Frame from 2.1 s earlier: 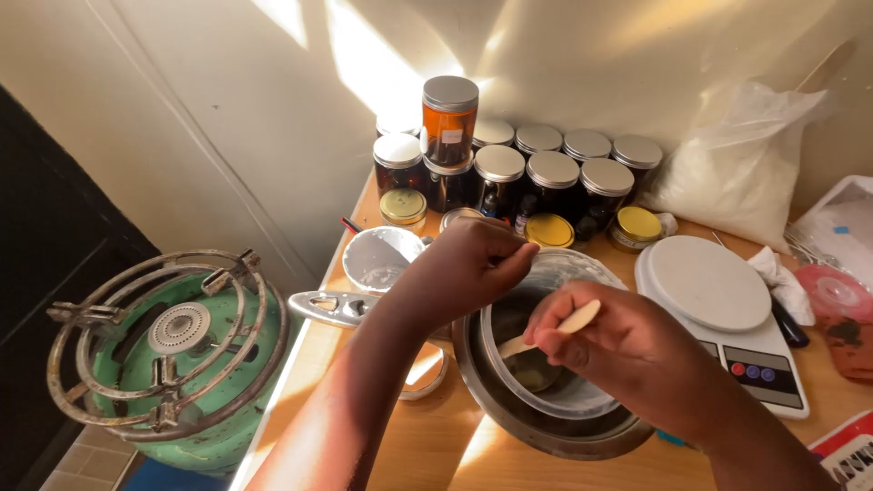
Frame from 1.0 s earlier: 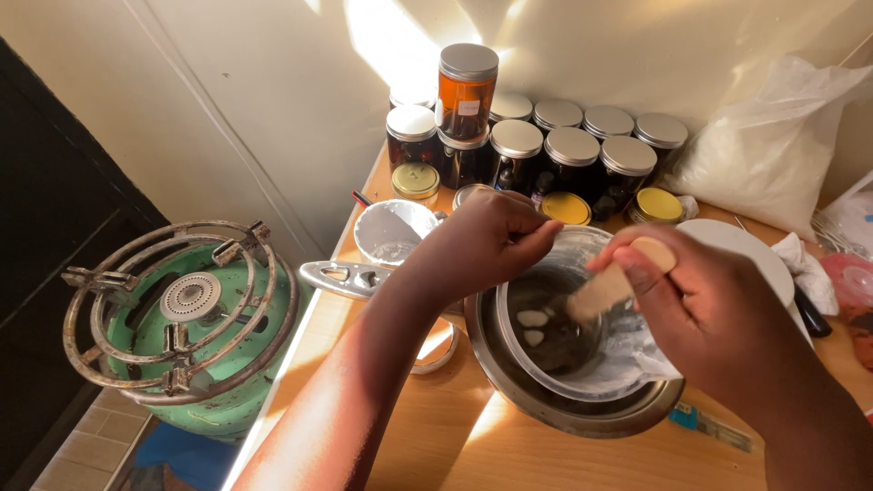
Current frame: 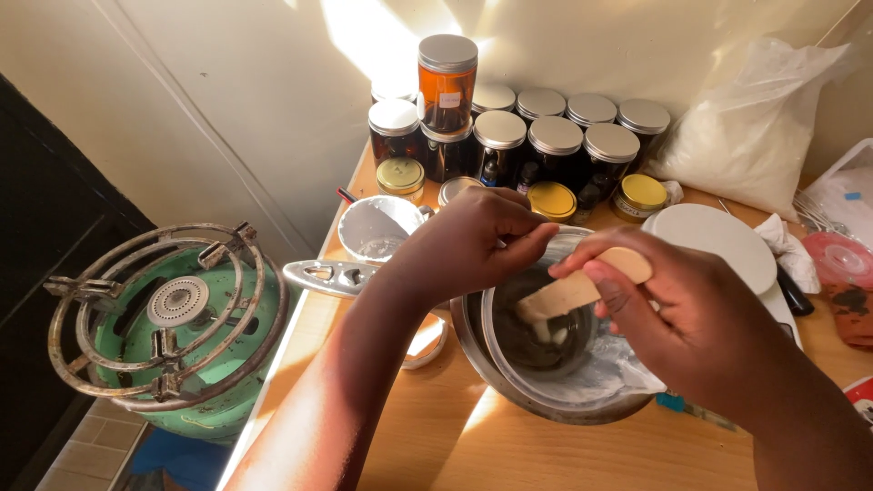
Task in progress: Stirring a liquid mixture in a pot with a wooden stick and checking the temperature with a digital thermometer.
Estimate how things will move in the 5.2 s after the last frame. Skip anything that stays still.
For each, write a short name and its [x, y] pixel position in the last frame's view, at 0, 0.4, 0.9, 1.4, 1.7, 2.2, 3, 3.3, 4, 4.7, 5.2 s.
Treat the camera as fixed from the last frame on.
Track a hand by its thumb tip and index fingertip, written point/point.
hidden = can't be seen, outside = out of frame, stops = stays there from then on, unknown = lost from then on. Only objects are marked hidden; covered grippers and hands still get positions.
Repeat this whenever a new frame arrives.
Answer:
flat wooden stirring stick: [582, 286] [593, 289] [601, 283] [589, 299] [590, 291] [594, 290] [586, 295] [575, 299] [598, 279] [599, 279] [572, 308]
right hand: [595, 272]/[567, 275] [604, 269]/[573, 285] [608, 263]/[582, 279] [591, 277]/[570, 299] [593, 275]/[574, 290] [601, 270]/[575, 288] [593, 271]/[569, 298] [586, 285]/[555, 298] [604, 269]/[584, 263] [602, 270]/[581, 271] [569, 294]/[548, 308]

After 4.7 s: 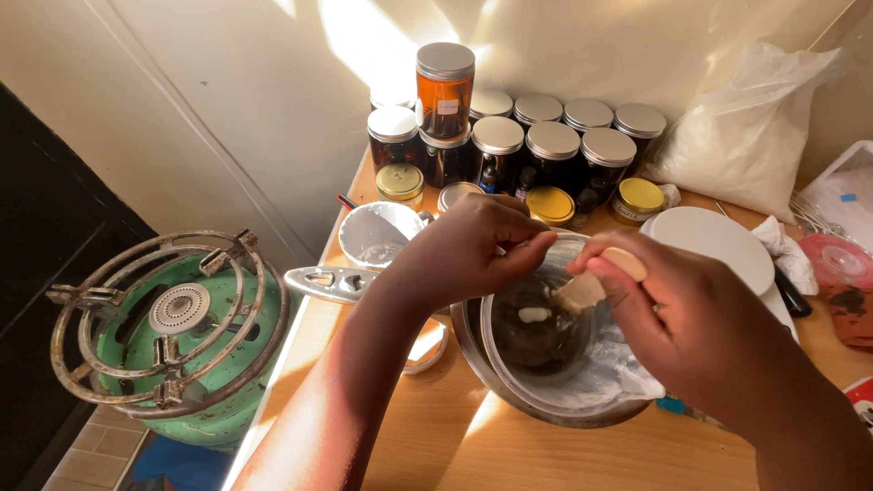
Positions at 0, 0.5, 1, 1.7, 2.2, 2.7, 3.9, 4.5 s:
flat wooden stirring stick: [597, 282] [571, 311] [600, 278] [601, 276] [605, 273] [578, 296] [611, 264] [586, 276]
right hand: [600, 273]/[580, 274] [568, 297]/[548, 311] [607, 266]/[584, 273] [610, 267]/[588, 269] [613, 264]/[586, 264] [582, 282]/[560, 288] [622, 258]/[594, 253] [588, 287]/[558, 270]

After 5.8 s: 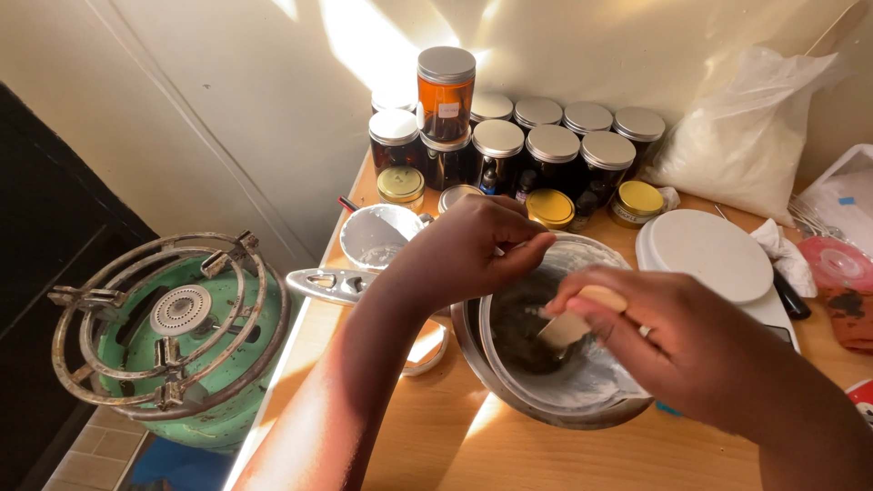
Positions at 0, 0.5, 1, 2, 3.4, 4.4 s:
flat wooden stirring stick: [580, 318] [585, 294] [600, 287] [603, 286] [559, 309] [598, 273]
right hand: [576, 306]/[558, 319] [591, 287]/[571, 285] [606, 274]/[588, 280] [609, 273]/[589, 283] [565, 293]/[543, 301] [610, 264]/[586, 265]

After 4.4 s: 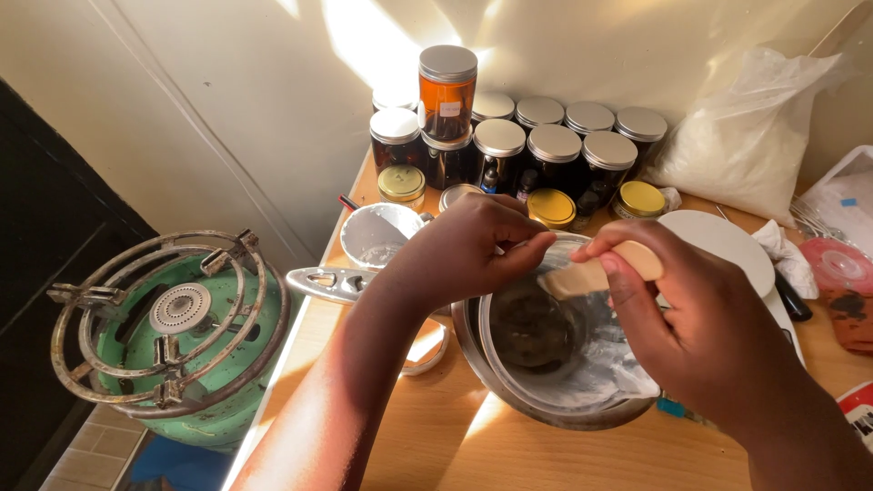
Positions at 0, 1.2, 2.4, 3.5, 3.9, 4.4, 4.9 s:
flat wooden stirring stick: [600, 273] [557, 301] [611, 272] [604, 276] [595, 277] [597, 275] [589, 280]
right hand: [612, 264]/[587, 265] [568, 286]/[543, 294] [623, 261]/[595, 264] [611, 270]/[587, 271] [602, 271]/[580, 270] [606, 268]/[584, 269] [595, 271]/[580, 274]

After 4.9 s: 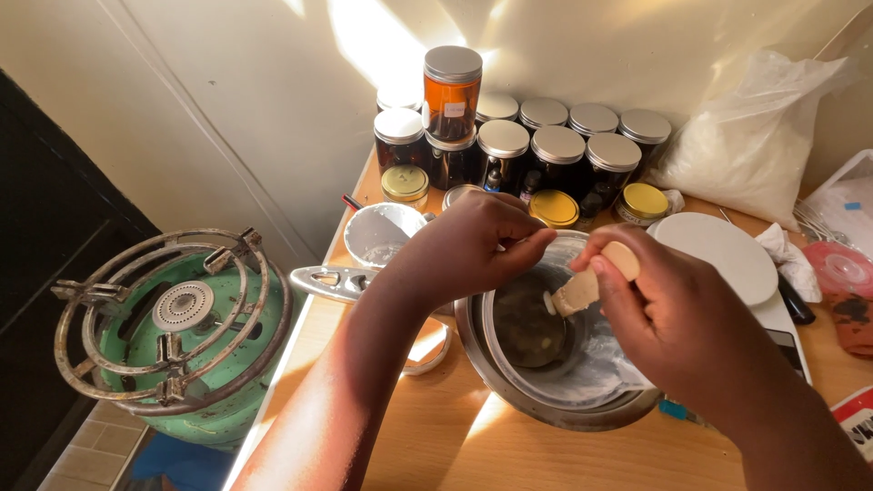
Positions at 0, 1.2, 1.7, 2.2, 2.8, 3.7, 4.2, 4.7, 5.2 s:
right hand: [599, 271]/[584, 274] [596, 274]/[571, 267] [604, 276]/[588, 276] [590, 276]/[571, 279] [614, 266]/[592, 255] [615, 266]/[593, 249] [609, 270]/[584, 262] [609, 261]/[583, 264] [595, 278]/[571, 261]

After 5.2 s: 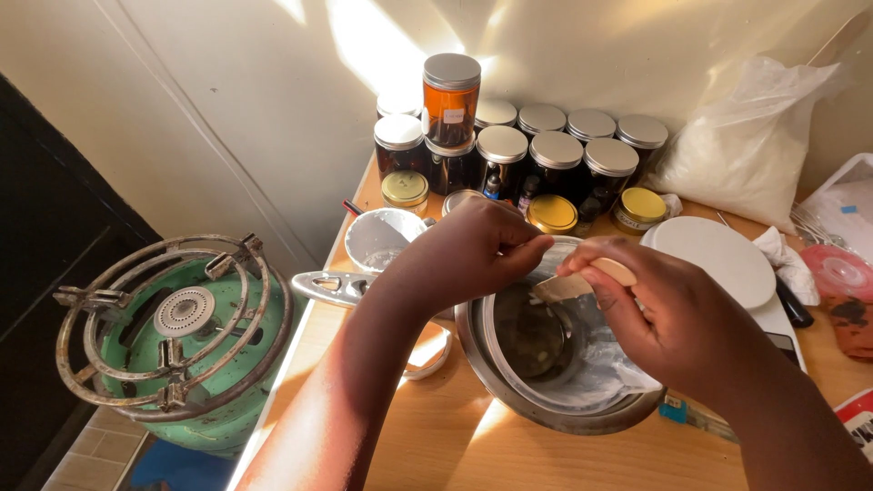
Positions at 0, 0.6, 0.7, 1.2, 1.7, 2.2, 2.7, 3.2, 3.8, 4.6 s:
flat wooden stirring stick: [584, 281] [591, 280] [590, 281] [610, 279] [636, 283] [601, 286] [587, 292] [584, 288] [588, 287] [576, 292]
right hand: [594, 282]/[570, 264] [603, 272]/[579, 261] [603, 282]/[580, 263] [617, 275]/[590, 271] [647, 289]/[627, 269] [610, 304]/[578, 277] [587, 296]/[565, 286] [587, 286]/[572, 284] [595, 282]/[574, 277] [580, 312]/[553, 281]

